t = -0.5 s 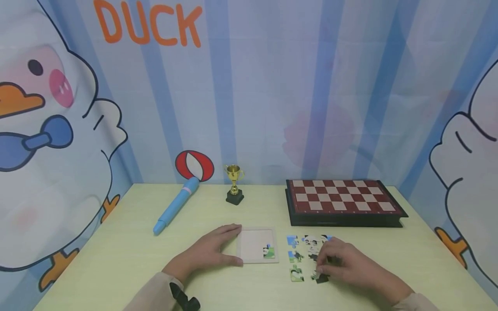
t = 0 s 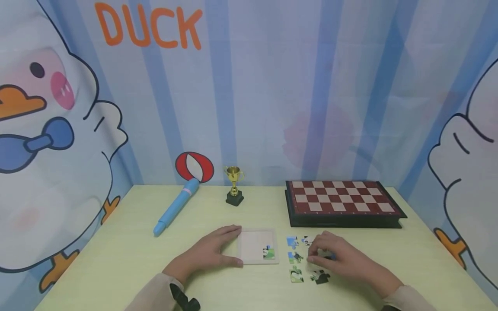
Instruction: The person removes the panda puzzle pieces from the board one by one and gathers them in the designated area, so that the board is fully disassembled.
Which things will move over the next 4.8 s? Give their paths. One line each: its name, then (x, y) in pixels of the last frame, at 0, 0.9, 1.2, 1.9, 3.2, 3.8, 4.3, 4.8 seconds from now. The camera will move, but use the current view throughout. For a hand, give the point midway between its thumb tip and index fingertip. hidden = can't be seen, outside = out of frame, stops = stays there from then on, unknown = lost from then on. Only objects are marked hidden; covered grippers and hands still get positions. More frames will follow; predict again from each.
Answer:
green panda puzzle corner piece: (268, 252) (268, 252) (268, 252) (269, 253) (268, 252) (274, 249) (311, 254) (347, 274)
right hand: (303, 250) (267, 246) (265, 249) (265, 246) (264, 242) (269, 239) (303, 242) (336, 258)

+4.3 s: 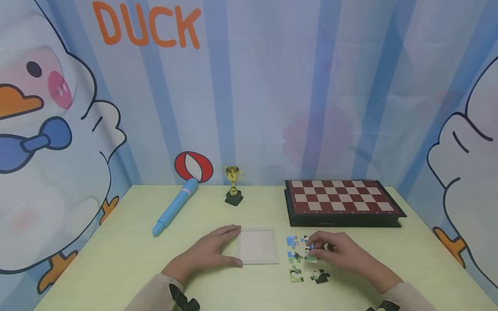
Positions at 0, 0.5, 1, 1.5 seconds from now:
green panda puzzle corner piece: (310, 254) (347, 273) (343, 277) (341, 277)
right hand: (303, 242) (335, 258) (332, 261) (330, 262)

